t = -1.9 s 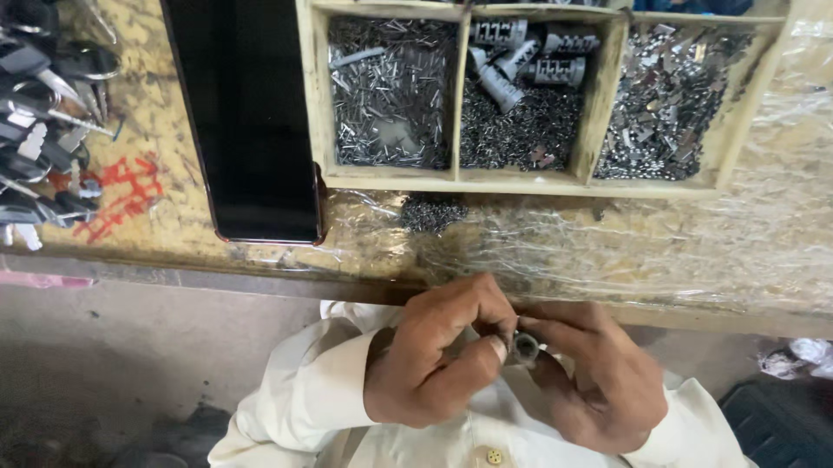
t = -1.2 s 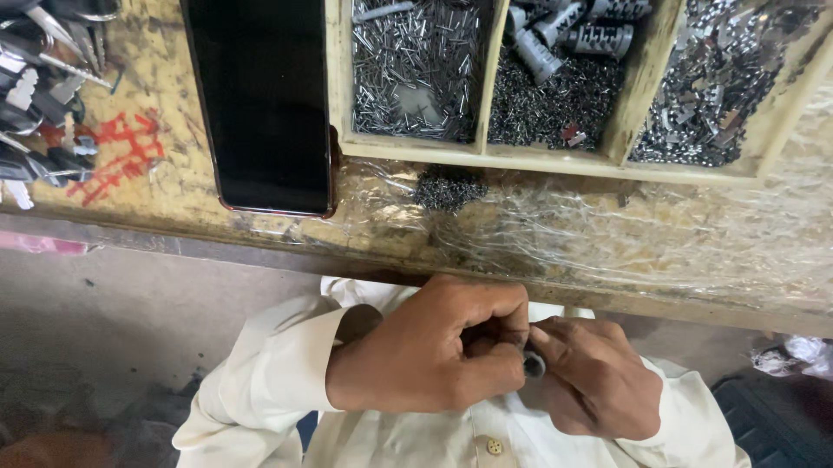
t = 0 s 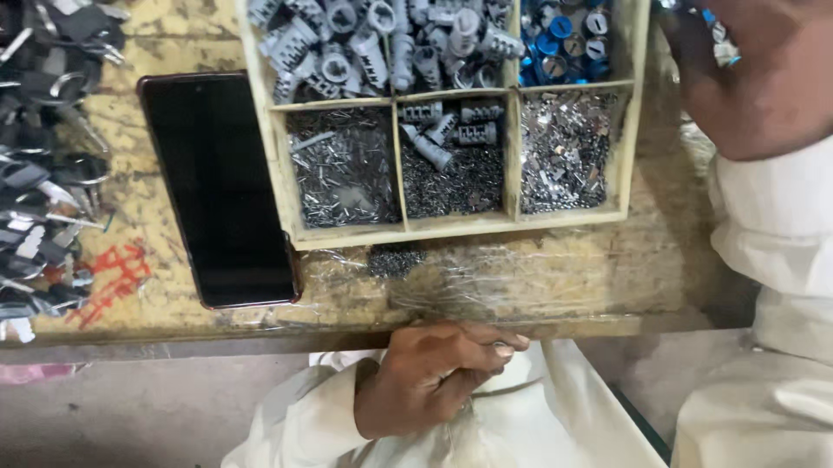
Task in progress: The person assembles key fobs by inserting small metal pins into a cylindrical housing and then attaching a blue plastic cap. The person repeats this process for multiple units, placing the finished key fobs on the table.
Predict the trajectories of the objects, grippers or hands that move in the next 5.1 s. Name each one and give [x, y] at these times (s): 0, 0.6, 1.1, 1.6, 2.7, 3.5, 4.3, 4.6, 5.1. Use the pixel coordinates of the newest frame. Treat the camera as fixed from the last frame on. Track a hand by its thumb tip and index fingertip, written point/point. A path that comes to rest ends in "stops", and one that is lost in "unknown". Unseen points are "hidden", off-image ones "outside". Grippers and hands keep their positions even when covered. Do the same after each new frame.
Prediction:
grey slotted lock cylinder: [485, 351] [467, 329] hidden hidden [485, 366] [481, 341] [454, 350] hidden hidden
blue cap: hidden [531, 333] [482, 340] [534, 398] [500, 370] [495, 342] hidden hidden hidden
black keys on a ring with a lock cylinder: hidden hidden hidden hidden [667, 212] [553, 350] hidden hidden hidden
left hand: [502, 370]/[494, 366] [469, 342]/[462, 337] [464, 344]/[448, 327] [529, 413]/[534, 385] [501, 385]/[504, 357] [492, 355]/[492, 324] [481, 380]/[452, 291] [476, 387]/[424, 287] [494, 387]/[484, 344]
right hand: [715, 69]/[709, 46] [553, 343]/[538, 312] [499, 352]/[508, 326] [514, 413]/[525, 420] [653, 274]/[655, 250] [595, 356]/[614, 334] [506, 380]/[486, 356] [697, 156]/[698, 125] [576, 271]/[580, 254]

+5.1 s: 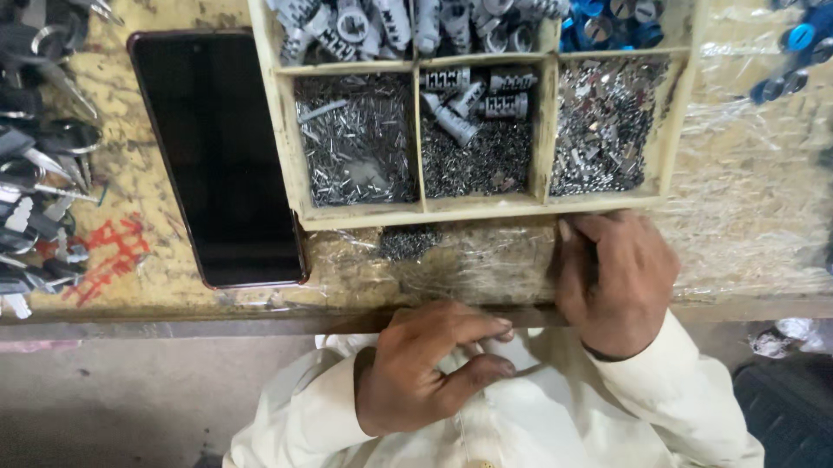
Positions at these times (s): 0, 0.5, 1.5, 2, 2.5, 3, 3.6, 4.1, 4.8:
small metal shutter piece: hidden [468, 346] [491, 382] [472, 358] [483, 345] [511, 339] [517, 342] [513, 339] [489, 306]
left hand: [507, 376]/[498, 332] [449, 351]/[460, 347] [476, 375]/[479, 366] [471, 369]/[473, 357] [472, 352]/[478, 343] [501, 349]/[498, 338] [507, 351]/[503, 338] [504, 349]/[498, 331] [485, 322]/[480, 307]
right hand: [594, 258]/[601, 240] [532, 364]/[525, 308] [541, 323]/[522, 286] [543, 315]/[551, 297] [540, 344]/[533, 337] [542, 346]/[538, 341] [534, 344]/[535, 342] [527, 326]/[530, 318] [483, 187]/[466, 169]

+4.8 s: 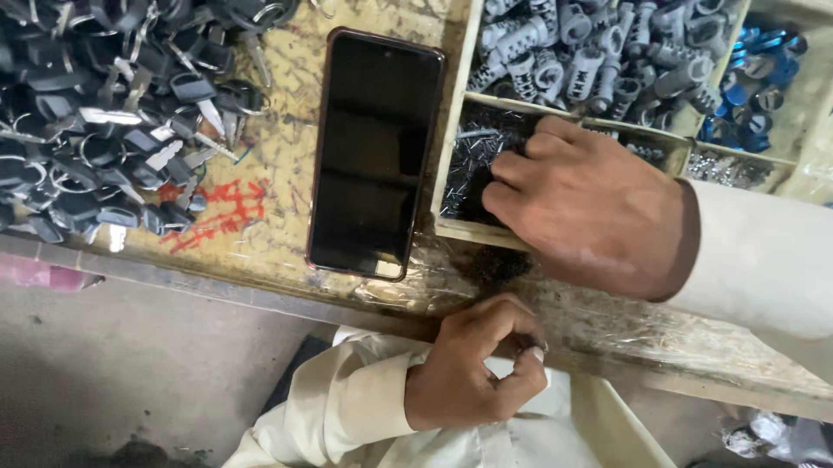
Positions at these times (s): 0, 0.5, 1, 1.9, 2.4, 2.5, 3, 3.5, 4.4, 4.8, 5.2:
grey slotted lock cylinder: [579, 181] [579, 181] [579, 181] [579, 181] [579, 181] [579, 181] [579, 181] [600, 343] [549, 413] [574, 389] outside
small metal shutter piece: [538, 347] [529, 370] [554, 379] [552, 375] [556, 383] [554, 385] [540, 377] [538, 391] hidden hidden hidden
left hand: [530, 362]/[529, 347] [521, 364]/[535, 348] [544, 380]/[545, 371] [540, 382]/[542, 369] [536, 389]/[544, 375] [534, 390]/[543, 377] [527, 381]/[535, 370] [529, 392]/[536, 380] [522, 425]/[510, 414] [583, 387]/[599, 353] [530, 459]/[545, 448]
right hand: [551, 237]/[541, 218] [552, 339]/[562, 334] [571, 376]/[588, 381] [571, 386]/[574, 371] [566, 384]/[586, 379] [555, 395]/[578, 381] [641, 236]/[613, 206] [594, 339]/[595, 316] [557, 425]/[552, 388] [552, 401]/[575, 384] [756, 325]/[801, 287]

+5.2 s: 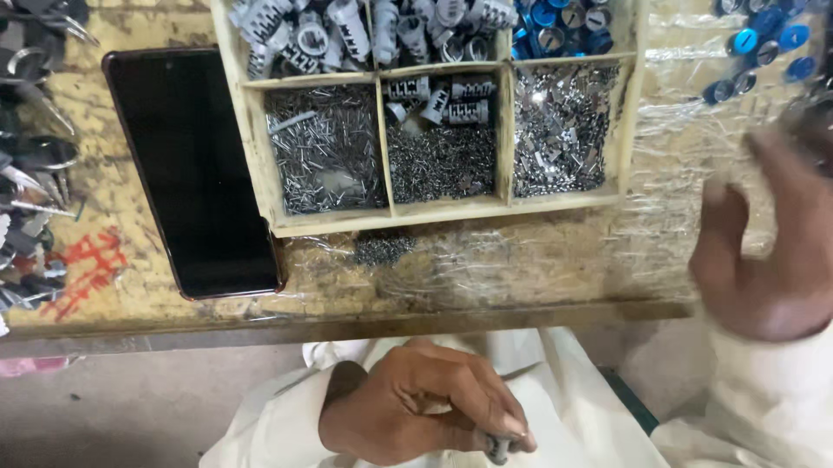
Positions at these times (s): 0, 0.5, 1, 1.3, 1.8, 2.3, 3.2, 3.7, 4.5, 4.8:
grey slotted lock cylinder: [498, 446] [492, 340] hidden hidden hidden [466, 367] hidden hidden hidden hidden
blue cap: hidden [546, 343] [508, 347] [471, 356] [504, 362] [481, 371] [485, 350] hidden hidden hidden
black keys on a ring with a lock cylinder: hidden hidden hidden hidden hidden hidden [588, 344] [526, 297] hidden hidden
left hand: [476, 425]/[485, 411] [471, 371]/[469, 357] [463, 349]/[462, 339] [474, 359]/[453, 322] [501, 382]/[510, 362] [482, 387]/[490, 358] [488, 350]/[474, 323] [498, 397]/[487, 327] [496, 394]/[469, 295] [499, 382]/[482, 308]
right hand: [700, 225]/[729, 173] [574, 359]/[556, 327] [523, 352]/[527, 323] [492, 354]/[492, 349] [565, 363]/[559, 346] [805, 156]/outside [532, 391]/[560, 349] [504, 378]/[525, 361] [605, 181]/[587, 146] [619, 167]/[614, 153]

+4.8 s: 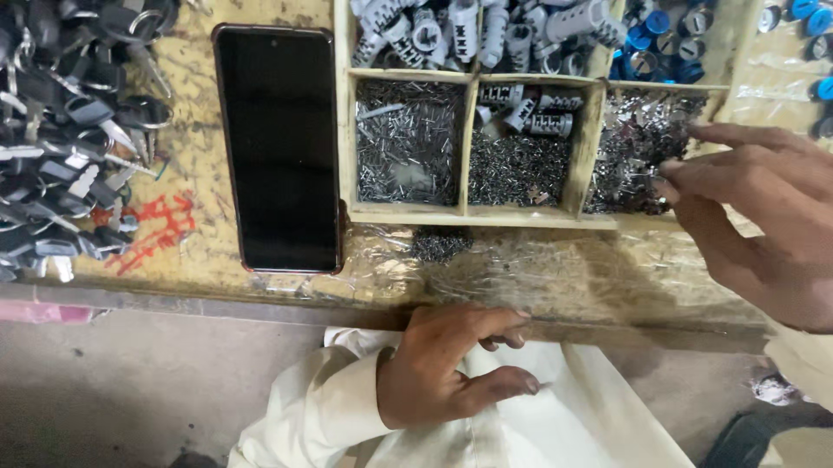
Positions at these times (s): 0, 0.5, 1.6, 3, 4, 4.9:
small metal shutter piece: hidden hidden [498, 398] [487, 349] [529, 363] [505, 334]
left hand: [530, 395]/[521, 321] [520, 391]/[513, 339] [479, 385]/[490, 394] [484, 356]/[483, 341] [514, 373]/[511, 365] [499, 346]/[496, 327]
right hand: [675, 200]/[674, 186] [608, 304]/[619, 296] [552, 312]/[550, 277] [537, 293]/[544, 296] [552, 368]/[555, 362] [496, 207]/[452, 184]

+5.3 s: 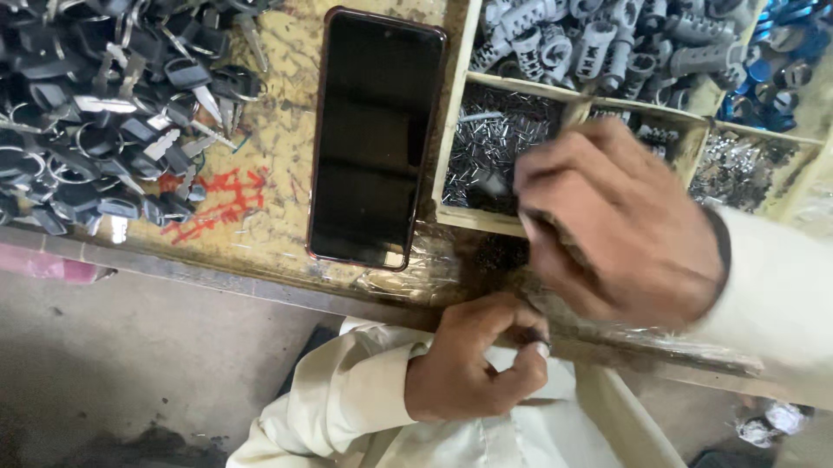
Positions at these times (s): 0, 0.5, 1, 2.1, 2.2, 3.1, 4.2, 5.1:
grey slotted lock cylinder: [598, 122] [598, 122] [598, 122] [598, 122] [598, 122] [585, 392] [588, 412] [564, 343]
small metal shutter piece: [543, 343] [556, 368] [557, 371] [554, 356] [540, 353] [547, 401] hidden hidden
left hand: [531, 358]/[535, 342] [544, 361]/[546, 355] [541, 372]/[543, 365] [537, 360]/[539, 356] [524, 352]/[533, 345] [527, 400]/[530, 394] [594, 439]/[606, 405] [533, 360]/[544, 349]
right hand: [518, 229]/[512, 214] [560, 360]/[577, 367] [578, 371]/[590, 372] [573, 365]/[588, 339] [589, 326]/[677, 295] [575, 396]/[596, 368] [614, 418]/[608, 384] [601, 366]/[614, 337]

